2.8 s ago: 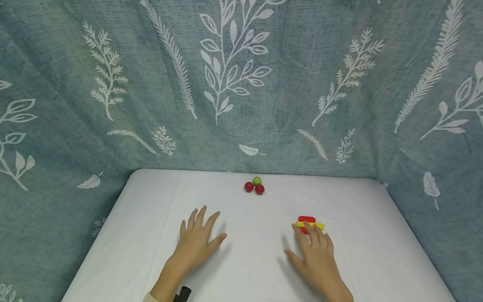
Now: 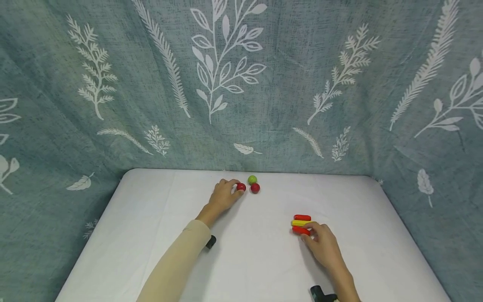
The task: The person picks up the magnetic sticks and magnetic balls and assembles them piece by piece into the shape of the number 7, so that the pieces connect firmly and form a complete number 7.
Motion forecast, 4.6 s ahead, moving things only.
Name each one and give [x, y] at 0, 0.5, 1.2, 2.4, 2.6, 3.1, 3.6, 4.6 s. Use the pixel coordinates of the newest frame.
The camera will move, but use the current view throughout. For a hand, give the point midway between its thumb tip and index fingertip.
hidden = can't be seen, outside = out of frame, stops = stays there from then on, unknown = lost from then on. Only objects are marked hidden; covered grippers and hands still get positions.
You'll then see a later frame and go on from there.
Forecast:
red magnetic ball: [241, 187] [227, 198] [212, 208] stops
short red magnetic stick: [301, 231] [278, 219] [245, 209] [227, 212] stops
left hand: [248, 185] [234, 196] [220, 206] stops
right hand: [307, 228] [283, 218] [252, 208] [234, 209] [233, 209] [234, 208] [234, 208] [262, 185]

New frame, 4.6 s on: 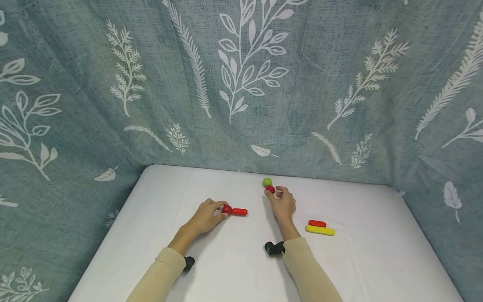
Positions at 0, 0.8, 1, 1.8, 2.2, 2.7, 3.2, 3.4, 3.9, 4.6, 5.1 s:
red magnetic ball: [270, 190] [271, 190] [270, 190] [259, 209] [256, 213] [254, 214] stops
right hand: [276, 188] [275, 188] [274, 189] [264, 207] [261, 212] [258, 211] [258, 211] [257, 211] [258, 211] [271, 218] [286, 231]

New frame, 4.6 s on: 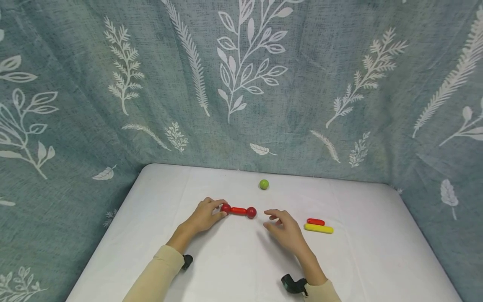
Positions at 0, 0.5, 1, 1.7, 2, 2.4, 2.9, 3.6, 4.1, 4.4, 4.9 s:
short red magnetic stick: [315, 221] [315, 221] [315, 221] [315, 221] [315, 221] [316, 221] [317, 220] [317, 215] [306, 214] [288, 220] [262, 229]
right hand: [270, 216] [285, 229] [304, 233] [321, 221] [324, 217] [324, 219] [324, 219] [323, 214] [311, 213] [296, 219] [270, 227]

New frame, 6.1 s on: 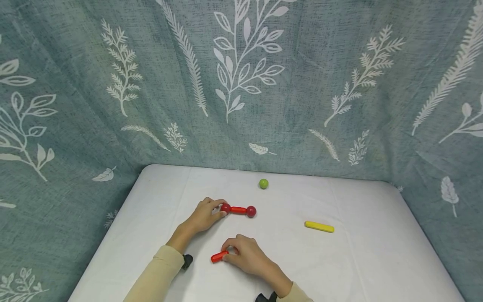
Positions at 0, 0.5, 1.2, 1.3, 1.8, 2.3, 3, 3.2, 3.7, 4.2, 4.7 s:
long yellow magnetic stick: [319, 226] [319, 226] [319, 226] [319, 226] [319, 226] [319, 226] [319, 226] [316, 227] [315, 227] [313, 224] [300, 223]
right hand: [228, 250] [228, 250] [235, 245] [240, 244] [265, 236] [292, 226] [320, 220] [320, 221] [319, 222] [316, 220] [304, 215]

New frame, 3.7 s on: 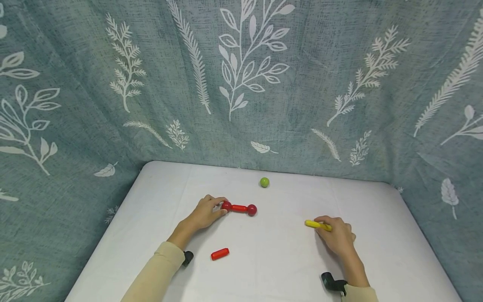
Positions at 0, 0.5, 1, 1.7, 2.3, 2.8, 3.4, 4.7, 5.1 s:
long yellow magnetic stick: [318, 225] [317, 223] [303, 221] [276, 224] [255, 226] [247, 229] stops
left hand: [233, 204] [233, 204] [233, 204] [233, 204] [234, 205] [234, 205] [234, 204] [233, 224] [230, 255]
right hand: [319, 222] [317, 219] [304, 214] [281, 217] [261, 221] [254, 224] stops

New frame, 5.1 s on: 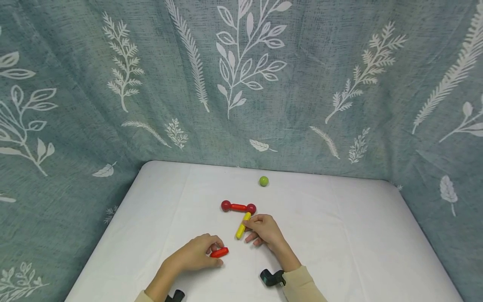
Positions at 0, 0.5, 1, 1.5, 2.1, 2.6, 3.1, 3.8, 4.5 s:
short red magnetic stick: [220, 253] [220, 252] [227, 249] [233, 249] stops
left hand: [230, 253] [229, 250] [233, 248] [240, 246] [242, 244] [240, 238] [248, 194] [268, 177] [271, 177]

